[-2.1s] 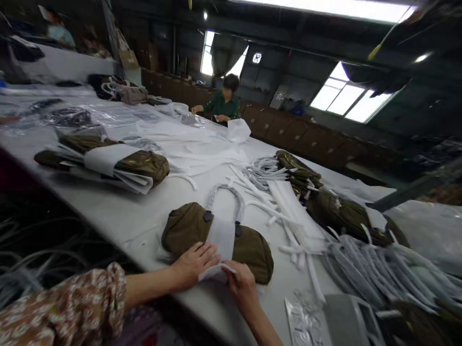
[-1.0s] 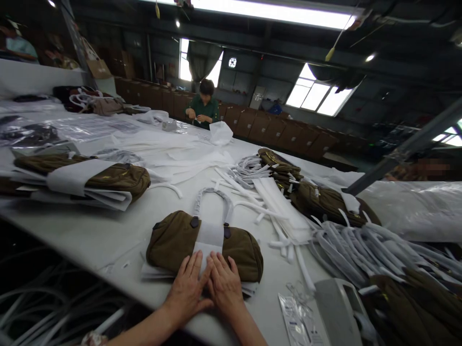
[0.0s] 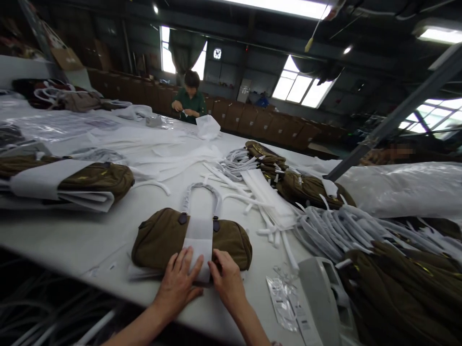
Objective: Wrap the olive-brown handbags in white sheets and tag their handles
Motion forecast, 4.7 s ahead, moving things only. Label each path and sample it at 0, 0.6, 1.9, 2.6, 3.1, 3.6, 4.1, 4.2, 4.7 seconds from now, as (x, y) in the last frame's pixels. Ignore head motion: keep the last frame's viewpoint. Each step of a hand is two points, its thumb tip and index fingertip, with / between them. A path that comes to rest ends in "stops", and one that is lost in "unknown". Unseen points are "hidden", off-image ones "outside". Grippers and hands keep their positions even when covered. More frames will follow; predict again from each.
piece of clear tape: hidden hidden hidden outside (280, 299) (191, 237) (192, 229) (191, 227) (190, 238)
left hand: (198, 283)/(203, 257) (200, 282)/(201, 252) (196, 280)/(200, 259) (196, 282)/(200, 258) (202, 283)/(204, 255) (200, 282)/(205, 251) (204, 277)/(205, 251) (206, 275)/(205, 253) (200, 276)/(204, 261)
right hand: (214, 259)/(211, 250) (202, 257)/(198, 246) (363, 341)/outside outside (266, 289)/(265, 292) (197, 236)/(194, 239) (188, 233)/(190, 222) (187, 226)/(191, 220) (362, 311)/(355, 314)

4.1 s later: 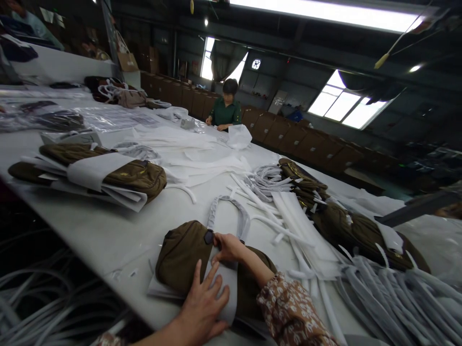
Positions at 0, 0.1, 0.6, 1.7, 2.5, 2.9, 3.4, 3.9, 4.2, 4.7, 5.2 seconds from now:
piece of clear tape: (214, 252) (214, 250) (212, 264) (212, 264) (212, 264) (212, 264) (212, 264) hidden hidden hidden hidden
piece of clear tape: hidden hidden hidden hidden outside outside (271, 316) (225, 263) (225, 264) (231, 259) (228, 278)
left hand: (226, 324)/(230, 288) (229, 323)/(230, 290) (221, 319)/(226, 299) (216, 319)/(223, 298) (215, 321)/(222, 297) (219, 321)/(224, 298) (225, 321)/(229, 294) (221, 320)/(229, 290) (227, 323)/(230, 293) (224, 320)/(230, 292) (192, 292)/(199, 265)
right hand: (211, 257)/(215, 245) (213, 251)/(217, 243) outside outside outside outside (273, 321)/(272, 328) (231, 266)/(229, 268) (230, 267)/(229, 264) (235, 253)/(235, 256) (252, 322)/(251, 291)

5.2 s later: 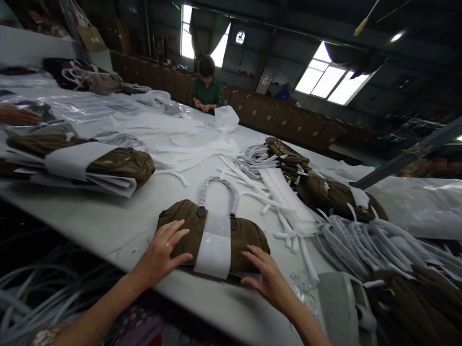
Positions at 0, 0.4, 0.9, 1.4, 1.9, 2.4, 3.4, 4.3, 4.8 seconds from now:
olive-brown handbag: (214, 240) (213, 246) (214, 247) (218, 244) (219, 238) (221, 232) (212, 273) (230, 291) (230, 291)
white wrapping sheet: (214, 245) (214, 248) (215, 250) (217, 247) (219, 239) (221, 230) (214, 269) (229, 286) (229, 286)
hang tag with string: (309, 303) (309, 303) (309, 303) (309, 303) (309, 303) (309, 303) (309, 303) (333, 264) (294, 281)
left hand: (190, 255)/(193, 234) (176, 260)/(189, 257) (185, 275)/(196, 270) (181, 247)/(182, 227) unknown
right hand: (244, 272)/(242, 250) (251, 283)/(241, 272) (242, 289)/(237, 278) (241, 269)/(243, 251) unknown

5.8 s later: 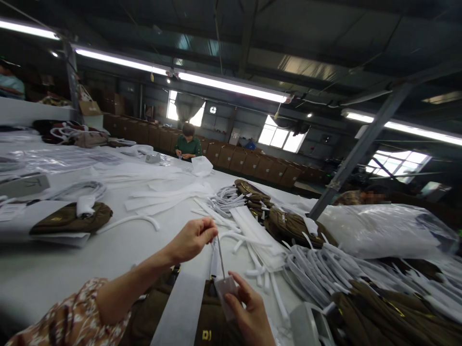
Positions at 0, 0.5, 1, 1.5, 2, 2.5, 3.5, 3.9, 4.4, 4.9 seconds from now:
olive-brown handbag: (184, 310) (184, 310) (178, 313) (177, 304) (173, 298) (169, 294) (169, 293) (169, 291) (168, 291) (165, 290)
white wrapping sheet: (183, 310) (183, 310) (179, 312) (176, 311) (173, 307) (170, 301) (170, 296) (168, 295) (167, 294) (176, 286)
hang tag with string: (228, 296) (209, 319) (199, 318) hidden hidden hidden (179, 300) (178, 297) (178, 297) (170, 289)
left hand: (218, 234)/(213, 242) (206, 259)/(201, 264) (180, 262)/(171, 266) (184, 250)/(176, 259) (170, 261)/(170, 261) (172, 252)/(175, 253) (173, 256)/(175, 257) (174, 256)/(176, 258) (174, 255)/(174, 257) (166, 261)/(163, 266)
right hand: (225, 292)/(229, 269) (209, 273)/(208, 272) (189, 268)/(190, 281) (180, 261)/(177, 268) (176, 259)/(176, 262) (170, 253)/(169, 256) (176, 256)/(175, 263) (175, 252)/(173, 257) (180, 252)/(178, 261) (183, 266)/(176, 264)

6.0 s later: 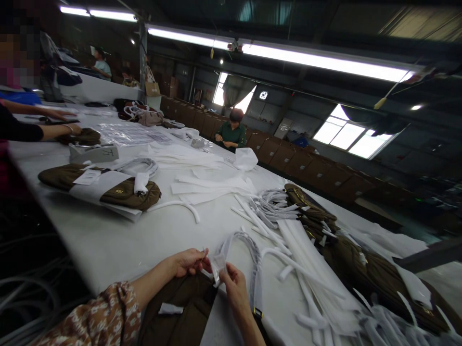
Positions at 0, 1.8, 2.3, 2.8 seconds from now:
olive-brown handbag: (206, 315) (208, 321) (150, 232) (105, 164)
white wrapping sheet: (224, 322) (218, 333) (144, 228) (87, 146)
hang tag with string: (217, 266) (178, 332) (109, 222) (49, 127)
left hand: (212, 249)/(210, 266) (167, 342)/(166, 315) unknown
right hand: (221, 267)/(214, 264) (251, 311)/(245, 305) unknown

